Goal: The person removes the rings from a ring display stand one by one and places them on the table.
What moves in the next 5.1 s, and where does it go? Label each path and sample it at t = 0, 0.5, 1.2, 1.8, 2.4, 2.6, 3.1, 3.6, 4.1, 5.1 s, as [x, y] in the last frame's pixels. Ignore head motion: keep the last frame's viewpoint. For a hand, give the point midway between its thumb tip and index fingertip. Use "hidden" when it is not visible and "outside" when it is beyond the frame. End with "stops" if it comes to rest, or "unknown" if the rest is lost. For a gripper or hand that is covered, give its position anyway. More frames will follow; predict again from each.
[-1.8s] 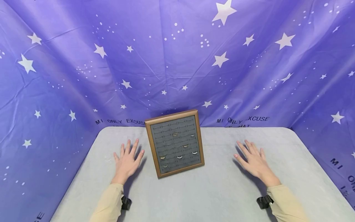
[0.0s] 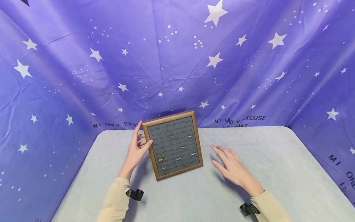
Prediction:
thin gold ring: [172, 136] [172, 136] [172, 136] [172, 136] [171, 137] [171, 137] [171, 137] [181, 137] [187, 139] [209, 142]
right hand: [215, 154] [209, 152] [187, 141] [176, 137] [172, 139] [173, 139] [175, 140] [184, 140] [191, 141] [213, 145]

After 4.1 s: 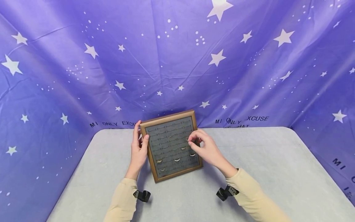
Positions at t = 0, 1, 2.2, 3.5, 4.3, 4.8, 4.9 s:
thin gold ring: [187, 141] [210, 144] [227, 153] stops
right hand: [192, 143] [214, 147] [231, 155] [233, 152] [215, 151] [205, 151] [204, 150]

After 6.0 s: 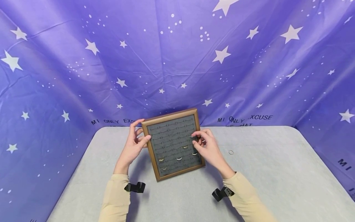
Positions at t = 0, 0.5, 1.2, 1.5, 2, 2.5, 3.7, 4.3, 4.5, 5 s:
thin silver ring: [192, 136] [192, 138] [197, 142] [199, 145] [206, 147] [212, 148] [230, 154] [238, 153] stops
right hand: [196, 139] [195, 140] [200, 144] [202, 146] [208, 149] [215, 150] [233, 156] [242, 154] stops

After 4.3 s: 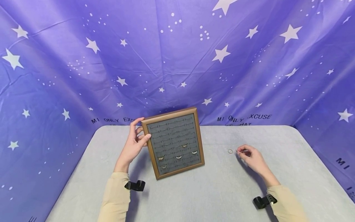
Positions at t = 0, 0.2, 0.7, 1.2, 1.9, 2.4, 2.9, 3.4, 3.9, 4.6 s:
right hand: [241, 153] [242, 153] [242, 153] [243, 153] [243, 152] [236, 151] [226, 153] [215, 154] [202, 151] [188, 149]

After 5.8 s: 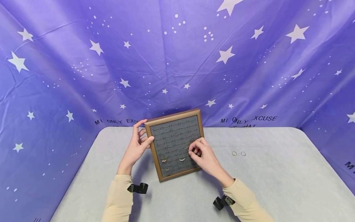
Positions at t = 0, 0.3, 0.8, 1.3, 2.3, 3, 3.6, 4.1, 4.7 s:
gold band ring: [188, 150] [190, 151] [196, 153] [205, 155] [223, 156] [238, 155] [247, 154] [250, 154] [252, 154]
right hand: [192, 153] [193, 153] [199, 155] [208, 158] [227, 159] [242, 157] [251, 155] [254, 156] [256, 156]

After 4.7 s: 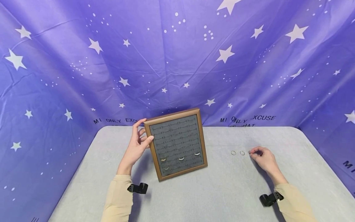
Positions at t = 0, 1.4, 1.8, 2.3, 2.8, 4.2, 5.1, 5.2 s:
chunky gold ring: [164, 160] [164, 160] [164, 160] [164, 160] [164, 160] [164, 161] [178, 163] [181, 162]
right hand: [255, 155] [224, 155] [207, 159] [189, 159] [174, 165] [168, 165] [182, 165] [184, 165]

